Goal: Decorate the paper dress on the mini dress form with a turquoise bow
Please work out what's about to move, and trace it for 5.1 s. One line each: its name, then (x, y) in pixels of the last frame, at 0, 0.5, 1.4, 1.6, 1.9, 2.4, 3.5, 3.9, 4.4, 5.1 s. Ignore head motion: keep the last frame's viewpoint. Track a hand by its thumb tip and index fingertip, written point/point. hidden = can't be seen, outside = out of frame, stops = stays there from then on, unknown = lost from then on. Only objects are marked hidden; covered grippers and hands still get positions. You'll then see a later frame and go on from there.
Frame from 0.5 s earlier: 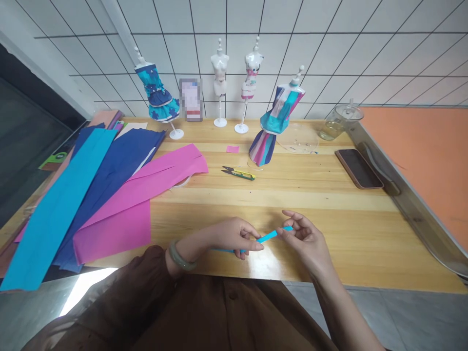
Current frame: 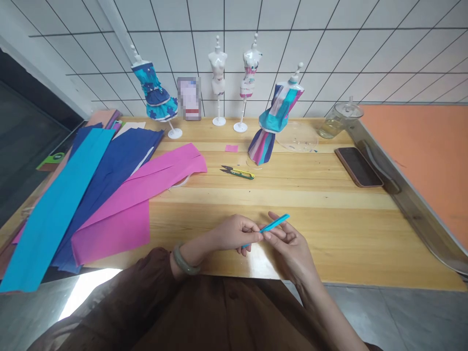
narrow turquoise paper strip: (263, 230) (263, 235) (262, 231) (248, 242) (259, 234) (276, 230) (283, 218) (285, 220) stops
left hand: (269, 237)/(255, 247) (267, 241)/(255, 250) (266, 238)/(257, 247) (265, 237)/(258, 248) (264, 239)/(260, 248) (258, 240)/(258, 251) (243, 229)/(242, 222) (240, 228)/(239, 227) (239, 226)/(235, 227) (238, 226)/(233, 222)
right hand: (267, 231)/(269, 213) (283, 221)/(286, 209) (281, 220)/(275, 215) (270, 225)/(267, 228) (267, 228)/(261, 228) (284, 226)/(282, 226) (290, 215)/(290, 217) (291, 219)/(291, 217) stops

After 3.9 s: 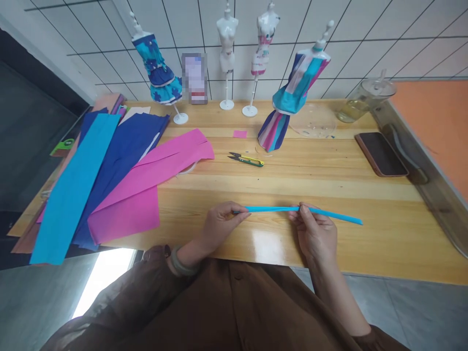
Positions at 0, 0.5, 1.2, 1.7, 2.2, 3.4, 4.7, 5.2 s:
narrow turquoise paper strip: (295, 209) (296, 210) (294, 210) (290, 211) (281, 215) (279, 218) (286, 213) (283, 216)
left hand: (248, 215)/(247, 214) (247, 213)/(242, 214) (245, 213)/(240, 209) (243, 214)/(243, 216) (240, 217)/(241, 214) (251, 218)/(256, 214) (259, 222)/(250, 228) (253, 228)/(246, 233)
right hand: (302, 207)/(301, 206) (302, 209)/(302, 208) (300, 208)/(299, 209) (295, 209)/(291, 213) (295, 211)/(289, 217) (287, 215)/(283, 220) (276, 214)/(274, 215) (300, 207)/(300, 213)

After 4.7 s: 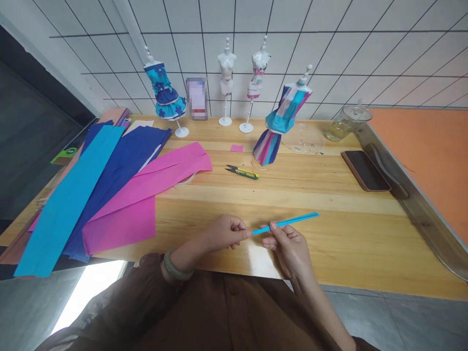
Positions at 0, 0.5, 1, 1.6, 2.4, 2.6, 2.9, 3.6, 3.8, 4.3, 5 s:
narrow turquoise paper strip: (280, 224) (277, 227) (273, 224) (265, 220) (266, 210) (265, 209) (263, 208) (290, 131) (292, 122) (285, 119) (280, 121)
mini dress form with striped paper dress: (280, 120) (280, 120) (280, 120) (280, 120) (280, 120) (280, 120) (280, 120) (280, 120) (280, 120) (280, 124) (270, 143)
left hand: (255, 233)/(246, 240) (248, 239)/(242, 245) (238, 235)/(231, 242) (229, 222)/(233, 220) (253, 214)/(258, 207) (256, 208)/(261, 208) (256, 206)/(251, 212) (275, 130)/(274, 137) (275, 121)/(272, 126) (273, 117)/(272, 120) (266, 119)/(264, 126)
right hand: (270, 225)/(269, 226) (293, 219)/(294, 225) (300, 215)/(303, 221) (295, 212)/(300, 205) (294, 206)/(294, 201) (296, 207)/(294, 202) (277, 211)/(276, 194) (304, 134)/(303, 140) (305, 122)/(304, 129) (298, 121)/(298, 128) (295, 120)/(294, 130)

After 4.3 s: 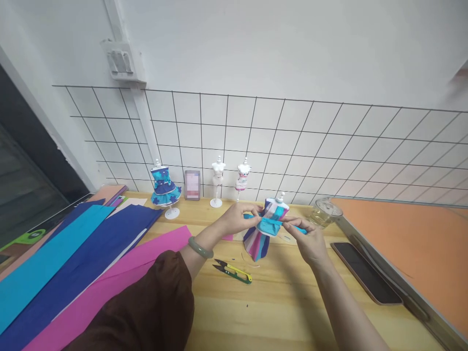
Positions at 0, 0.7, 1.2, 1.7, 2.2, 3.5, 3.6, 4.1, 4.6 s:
narrow turquoise paper strip: (272, 222) (267, 231) (230, 262) (216, 306) (213, 298) (211, 288) (211, 290) (213, 292) (234, 286)
mini dress form with striped paper dress: (268, 226) (261, 253) (221, 288) (211, 315) (209, 312) (210, 299) stops
left hand: (261, 221)/(260, 223) (254, 230)/(253, 235) (214, 264)/(212, 269) (197, 309)/(193, 310) (195, 302)/(192, 306) (197, 286)/(204, 275) (196, 289)/(203, 275) (196, 290)/(205, 274) (200, 281)/(201, 268)
right hand: (284, 224)/(285, 230) (281, 231)/(282, 238) (246, 267)/(251, 274) (236, 305)/(242, 307) (235, 293)/(241, 289) (222, 278)/(231, 254) (221, 279)/(232, 254) (222, 280)/(238, 246) (224, 283)/(238, 264)

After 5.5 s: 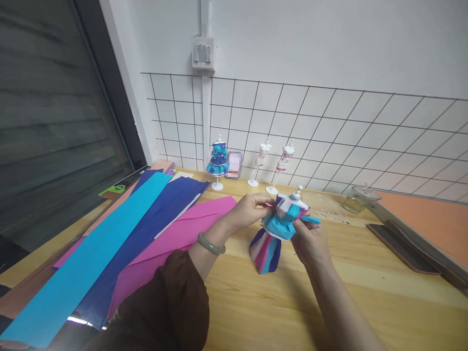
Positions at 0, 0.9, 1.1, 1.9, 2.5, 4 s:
narrow turquoise paper strip: (303, 219) (299, 223) (295, 222) (295, 215) (292, 210) (286, 214)
mini dress form with striped paper dress: (279, 228) (273, 216) stops
left hand: (280, 211)/(284, 213) (286, 216)/(282, 187) (281, 211)/(278, 186) (281, 211)/(279, 192) (279, 210)/(278, 194) (280, 211)/(282, 195)
right hand: (292, 216)/(291, 213) (288, 217)/(288, 215) (286, 219)/(285, 215) (284, 209)/(284, 209) (301, 217)/(296, 209) (293, 220)/(289, 222)

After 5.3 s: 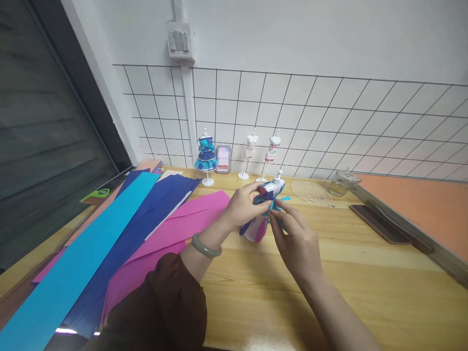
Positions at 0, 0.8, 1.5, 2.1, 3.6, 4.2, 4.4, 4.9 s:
narrow turquoise paper strip: (275, 204) (279, 206) (294, 209) (294, 211) (296, 205) stops
right hand: (274, 219)/(267, 213) (279, 223)/(274, 218) (284, 208)/(287, 198) (284, 206)/(282, 205) (279, 202)/(283, 193) stops

